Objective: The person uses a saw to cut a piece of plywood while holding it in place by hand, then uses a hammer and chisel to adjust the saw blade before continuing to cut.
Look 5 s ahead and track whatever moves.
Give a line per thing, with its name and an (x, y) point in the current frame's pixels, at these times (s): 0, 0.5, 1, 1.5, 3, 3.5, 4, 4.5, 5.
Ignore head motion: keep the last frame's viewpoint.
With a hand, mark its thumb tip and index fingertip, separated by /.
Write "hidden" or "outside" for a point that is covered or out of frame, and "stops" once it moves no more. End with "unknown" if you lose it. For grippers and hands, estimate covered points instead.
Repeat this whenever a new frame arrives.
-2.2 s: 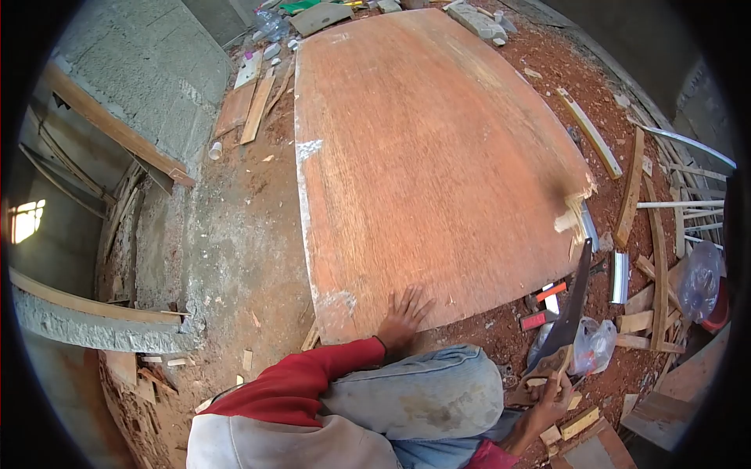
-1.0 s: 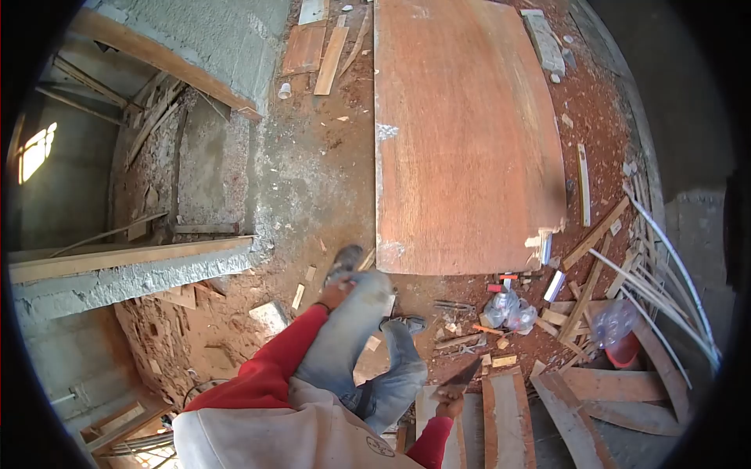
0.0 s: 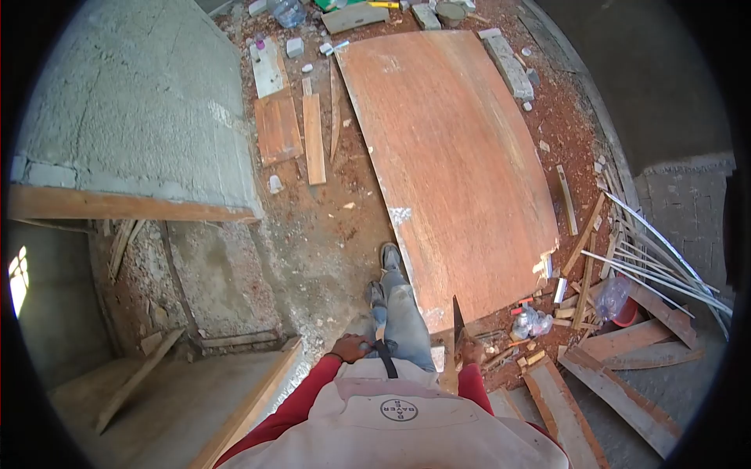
hand saw with wooden handle: (458, 324) (464, 219) (461, 139) (448, 91) (404, 77) (403, 77) stops
left hand: (371, 352)/(371, 344) (366, 277)/(372, 256) (356, 164)/(357, 164) (331, 165)/(333, 166) unknown
right hand: (464, 337)/(463, 338) (470, 234)/(470, 231) (473, 149)/(476, 152) (458, 94)/(465, 100) (410, 88)/(413, 83) (409, 87)/(412, 82) (406, 82)/(409, 78) (405, 79)/(407, 76) (404, 76)/(406, 72)

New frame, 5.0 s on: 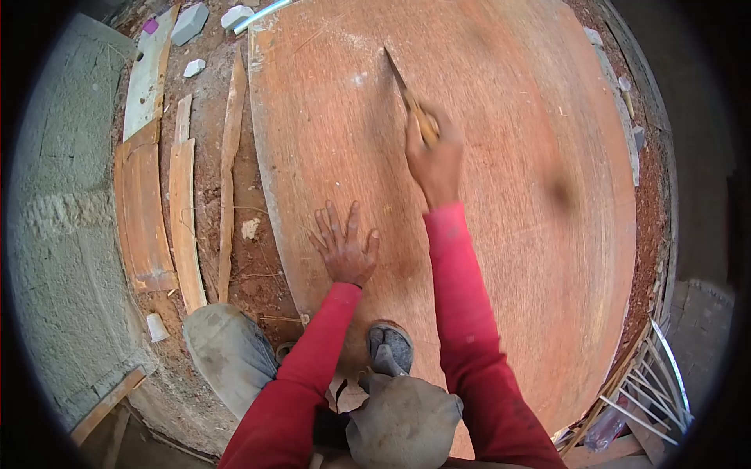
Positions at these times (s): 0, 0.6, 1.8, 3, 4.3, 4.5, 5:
hand saw with wooden handle: (407, 95) (406, 89) (418, 123) (413, 112) (415, 123) (397, 79) (412, 118)
left hand: (375, 232)/(355, 204) (376, 232)/(355, 203) (374, 232)/(355, 204) (375, 233)/(355, 204) (384, 160)/(366, 130) (384, 157)/(366, 128) (384, 154)/(365, 125)
right hand: (415, 116)/(426, 102) (413, 107)/(423, 93) (425, 153)/(435, 131) (418, 137)/(430, 125) (424, 154)/(437, 132) (408, 111)/(420, 96) (423, 159)/(436, 138)

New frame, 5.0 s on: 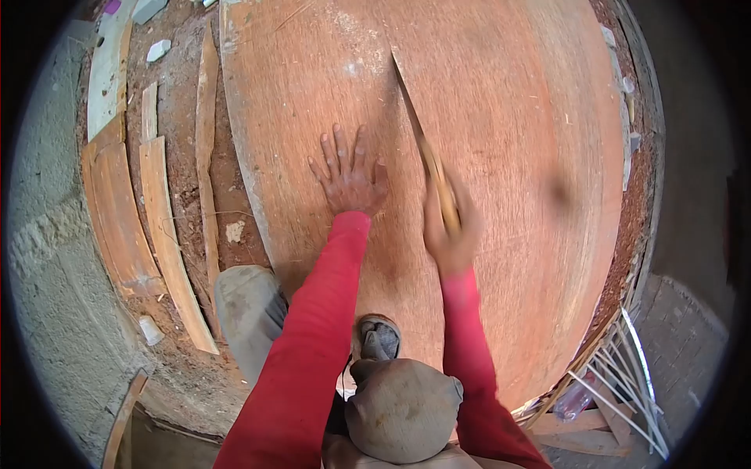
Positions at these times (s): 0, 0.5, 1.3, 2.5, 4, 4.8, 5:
hand saw with wooden handle: (421, 137) (428, 163) (415, 116) (425, 131) (430, 160) (441, 209) (422, 142)
right hand: (430, 189)/(445, 163) (439, 216)/(450, 192) (421, 156)/(437, 133) (430, 164)/(445, 140) (438, 208)/(455, 182) (449, 261)/(463, 237) (433, 179)/(446, 156)

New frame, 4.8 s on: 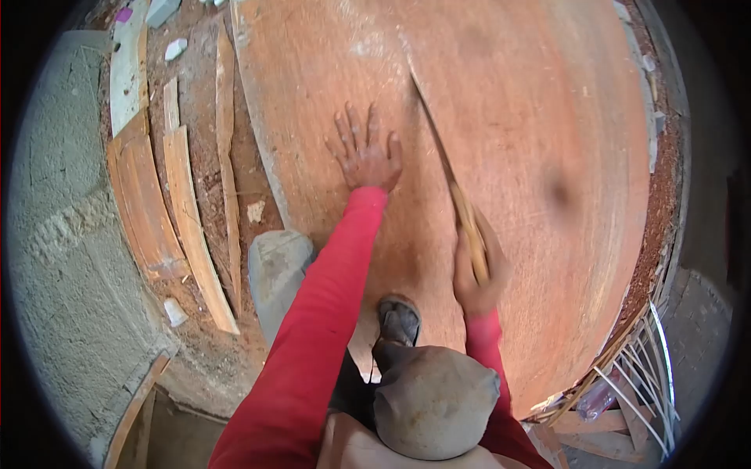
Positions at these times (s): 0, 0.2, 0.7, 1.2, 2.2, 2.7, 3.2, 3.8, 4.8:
hand saw with wooden handle: (449, 176) (429, 111) (441, 157) (447, 199) (441, 163) (455, 225) (443, 181) (456, 235) (446, 190)
right hand: (460, 231)/(474, 205) (442, 147)/(455, 125) (452, 212)/(468, 184) (452, 239)/(467, 213) (447, 214)/(462, 190) (458, 271)/(475, 244) (450, 235)/(462, 210) (461, 287)/(477, 262) (451, 237)/(467, 211)

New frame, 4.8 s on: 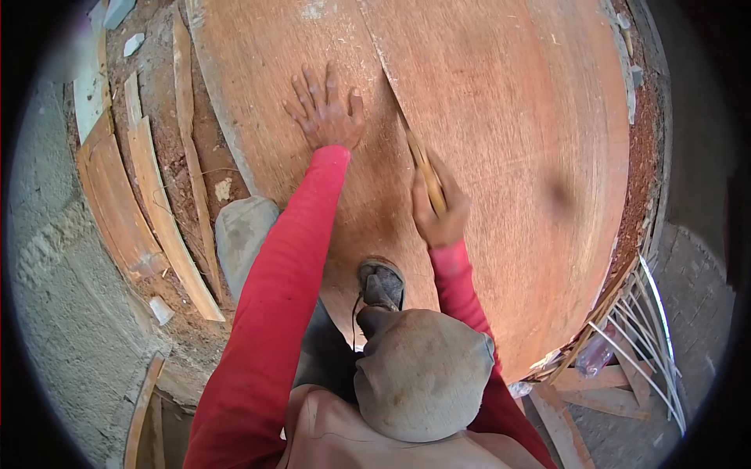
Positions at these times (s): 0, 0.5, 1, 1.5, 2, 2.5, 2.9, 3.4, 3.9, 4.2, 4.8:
hand saw with wooden handle: (411, 136) (434, 213) (418, 175) (419, 163) (438, 227) (422, 197) (416, 168) (428, 206) (440, 246) (419, 176) (419, 186)
right hand: (422, 185)/(436, 156) (442, 259)/(454, 233) (429, 220)/(442, 194) (431, 210)/(440, 184) (443, 270)/(456, 245) (436, 249)/(445, 225) (425, 222)/(437, 197) (439, 251)/(451, 228) (449, 286)/(461, 266) (427, 216)/(439, 191) (428, 216)/(438, 193)

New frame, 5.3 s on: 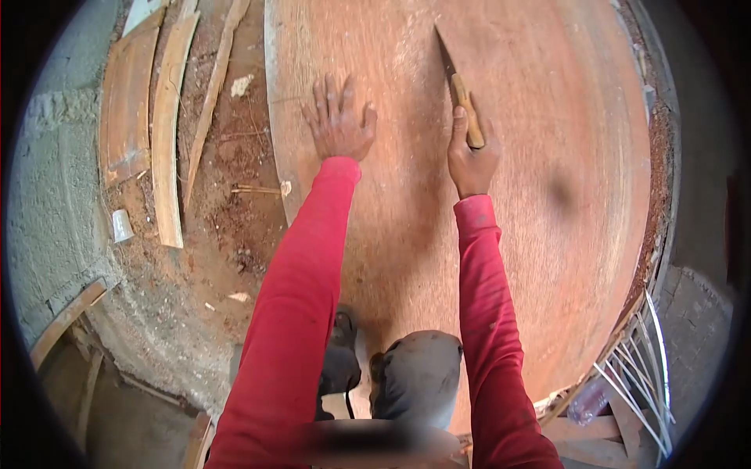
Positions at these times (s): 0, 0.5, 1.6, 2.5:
hand saw with wooden handle: (455, 82) (464, 102) (472, 109) (479, 178)
right hand: (459, 111)/(474, 95) (468, 126)/(481, 108) (481, 151)/(494, 130) (484, 227)/(498, 206)

